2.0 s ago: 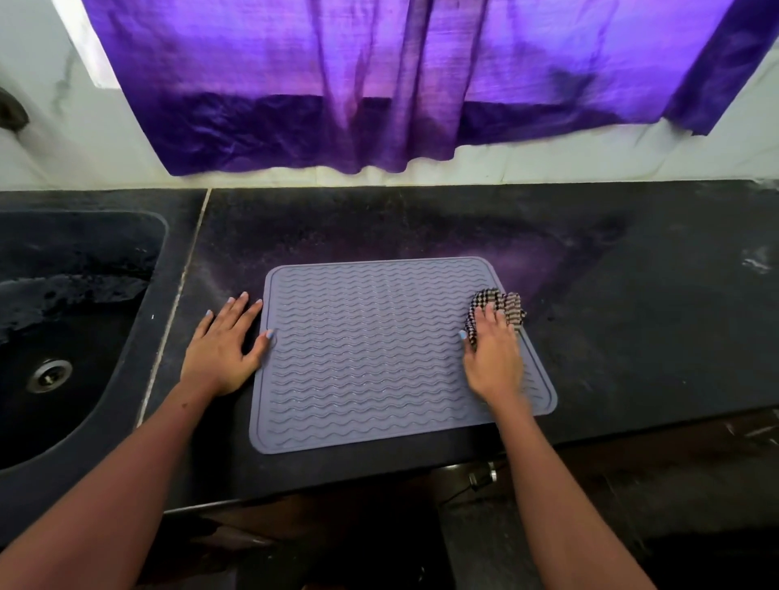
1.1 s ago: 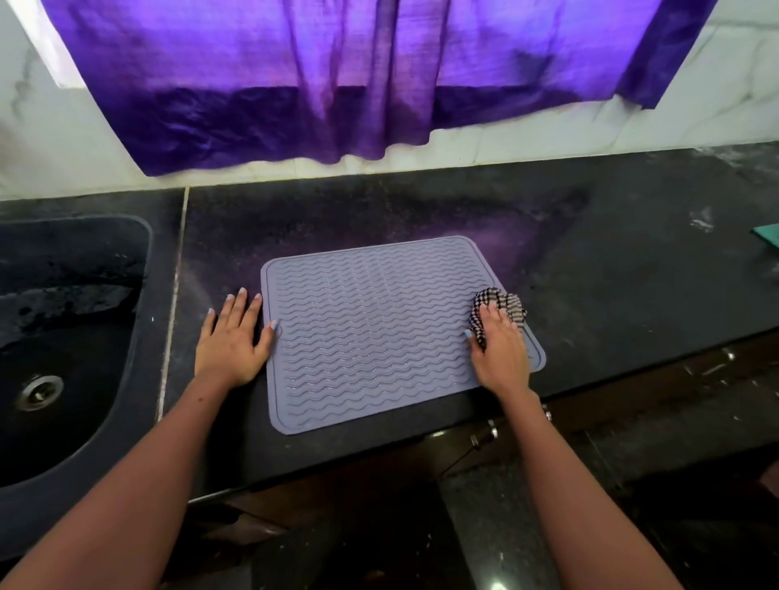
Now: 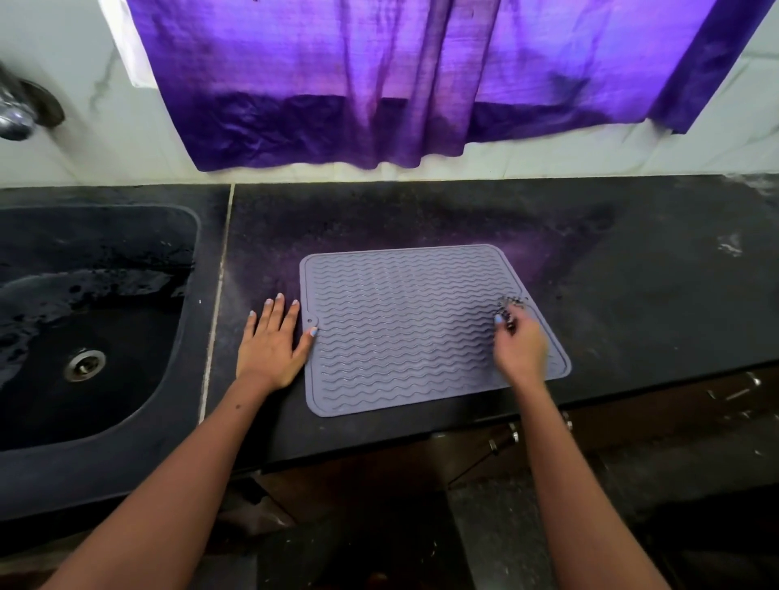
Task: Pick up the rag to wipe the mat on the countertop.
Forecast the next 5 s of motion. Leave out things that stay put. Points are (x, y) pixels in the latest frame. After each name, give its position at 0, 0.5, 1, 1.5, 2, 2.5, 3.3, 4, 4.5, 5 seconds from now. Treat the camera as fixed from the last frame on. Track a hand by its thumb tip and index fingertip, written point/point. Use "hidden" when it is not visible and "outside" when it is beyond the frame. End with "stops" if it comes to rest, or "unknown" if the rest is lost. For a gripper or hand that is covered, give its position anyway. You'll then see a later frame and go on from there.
black and white checkered rag: (509, 313) (470, 316) (413, 328) (364, 338) (370, 323) (331, 337) (344, 311) (365, 281) (327, 296) (372, 287)
left hand: (311, 329)/(291, 299) (312, 326)/(291, 299) (310, 337)/(293, 305) (301, 336)/(292, 308) (300, 334)/(293, 307) (293, 322)/(293, 306) (292, 318)/(289, 304) (301, 314)/(290, 288) stops
right hand: (500, 319)/(507, 305) (459, 311)/(464, 322) (395, 357)/(396, 324) (345, 369)/(347, 332) (363, 311)/(369, 293) (314, 342)/(314, 322) (346, 295)/(339, 285) (366, 268)/(366, 263) (322, 297)/(322, 286) (354, 321)/(362, 288)

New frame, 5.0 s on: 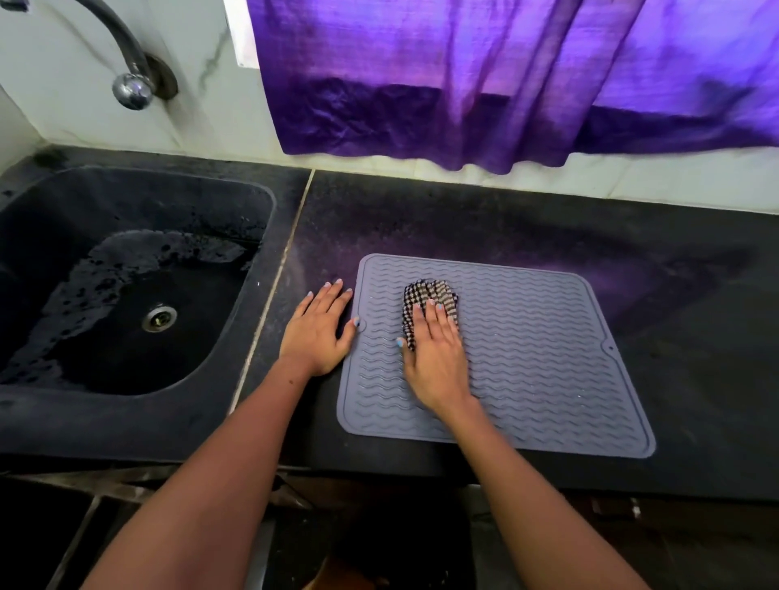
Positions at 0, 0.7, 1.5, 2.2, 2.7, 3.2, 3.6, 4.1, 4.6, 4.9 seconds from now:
black and white checkered rag: (430, 303) (466, 319) (498, 320) (531, 322) (626, 296) (574, 323) (591, 333) (642, 336) (614, 362) (629, 389)
right hand: (403, 336)/(419, 301) (429, 346)/(455, 318) (475, 350)/(488, 312) (504, 349)/(521, 314) (609, 307)/(621, 288) (578, 318)/(571, 307) (559, 356)/(579, 324) (610, 350)/(624, 320) (624, 350)/(615, 339) (587, 403)/(614, 372)

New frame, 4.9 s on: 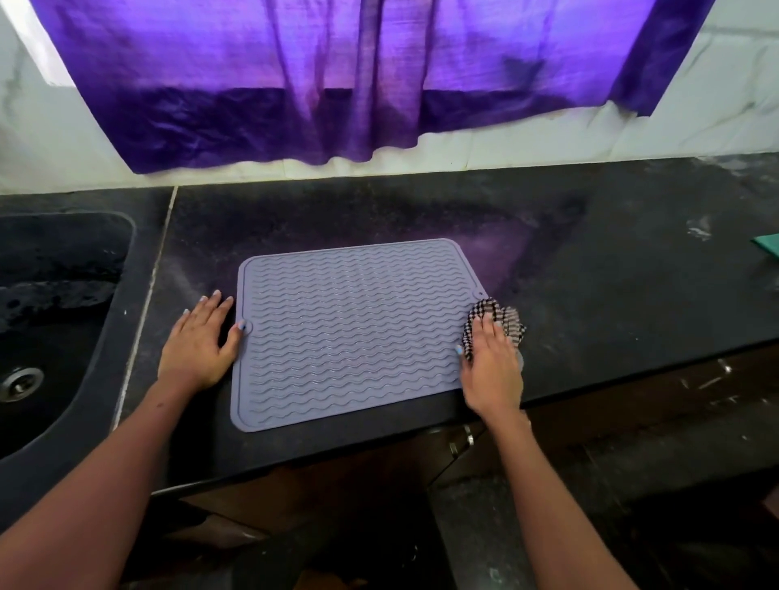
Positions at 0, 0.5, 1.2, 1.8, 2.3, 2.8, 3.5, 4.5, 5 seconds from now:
black and white checkered rag: (492, 321) (509, 316) (408, 310) (326, 329) (273, 350) (253, 337) (263, 298) (268, 276) (268, 262)
left hand: (240, 324)/(226, 299) (241, 339)/(225, 309) (230, 340)/(226, 313) (230, 341)/(227, 311) (225, 350)/(225, 318) (207, 355)/(224, 321) (217, 334)/(223, 323) (230, 305)/(229, 280) (229, 306)/(227, 277)
right hand: (463, 343)/(480, 311) (506, 296)/(498, 295) (397, 306)/(411, 292) (296, 342)/(311, 322) (242, 390)/(258, 341) (222, 365)/(236, 327) (241, 326)/(246, 289) (251, 295)/(254, 275) (248, 290)/(258, 257)

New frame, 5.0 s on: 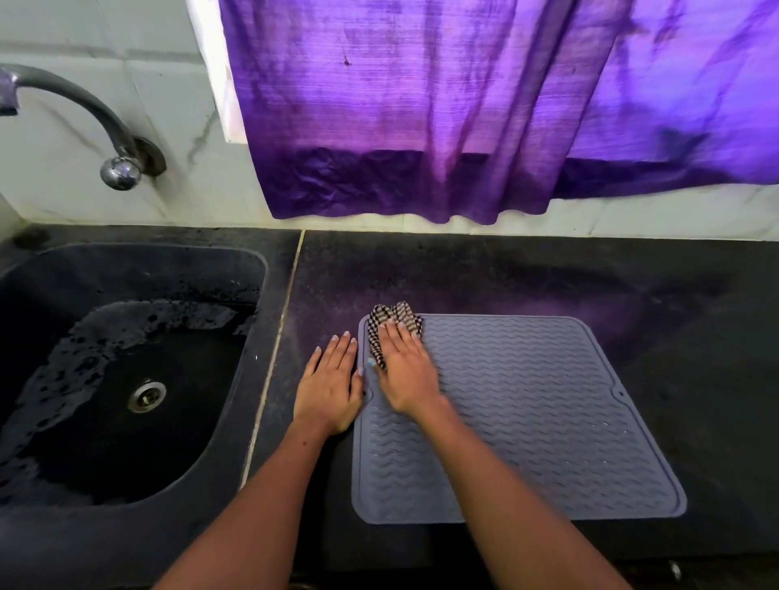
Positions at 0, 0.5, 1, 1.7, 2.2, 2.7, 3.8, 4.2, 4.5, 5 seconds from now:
black and white checkered rag: (393, 326) (452, 285) (448, 324) (482, 327) (509, 335) (583, 313) (575, 352) (601, 372) (604, 368) (618, 401)
right hand: (372, 353)/(383, 318) (443, 290)/(449, 277) (427, 338)/(431, 321) (457, 341)/(464, 322) (482, 357)/(502, 326) (556, 317)/(567, 299) (573, 341)/(562, 340) (566, 391)/(587, 364) (609, 360)/(596, 356) (583, 424)/(602, 391)

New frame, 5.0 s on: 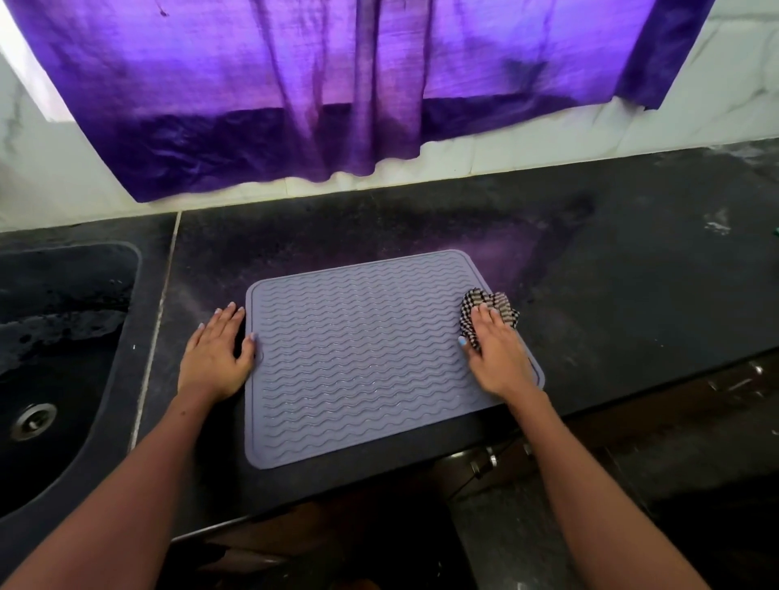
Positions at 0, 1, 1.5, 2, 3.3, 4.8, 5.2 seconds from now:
black and white checkered rag: (487, 311) (547, 328) (519, 340) (399, 343) (301, 344) (269, 376) (312, 334)
left hand: (252, 336)/(239, 311) (253, 356)/(238, 329) (249, 369)/(239, 340) (246, 369)/(239, 342) (234, 376)/(238, 339) (238, 371)/(239, 337) (242, 371)/(237, 338)
right hand: (461, 337)/(476, 306) (554, 310)/(537, 308) (496, 349)/(505, 336) (369, 373)/(394, 333) (276, 368)/(294, 326) (250, 436)/(261, 381) (300, 341)/(311, 312)

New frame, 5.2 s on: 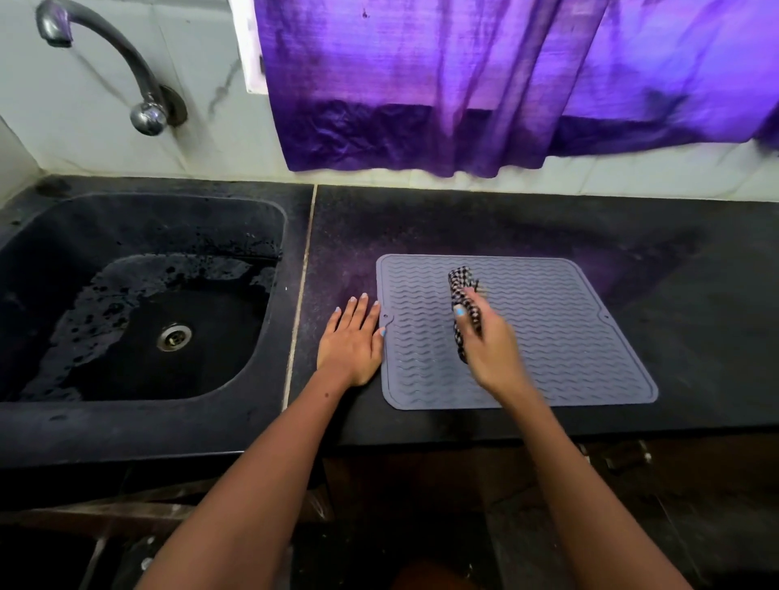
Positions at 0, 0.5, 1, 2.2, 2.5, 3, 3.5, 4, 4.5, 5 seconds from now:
black and white checkered rag: (464, 302) (466, 334) (507, 330) (561, 307) (563, 304) (576, 318) (633, 334) (649, 278) (569, 284) (537, 265)
right hand: (457, 304)/(461, 283) (467, 337)/(458, 335) (488, 363)/(499, 332) (556, 325)/(562, 295) (568, 306)/(567, 297) (568, 348)/(574, 314) (612, 355)/(624, 326) (640, 284)/(648, 273) (566, 291)/(571, 283) (520, 286)/(534, 260)

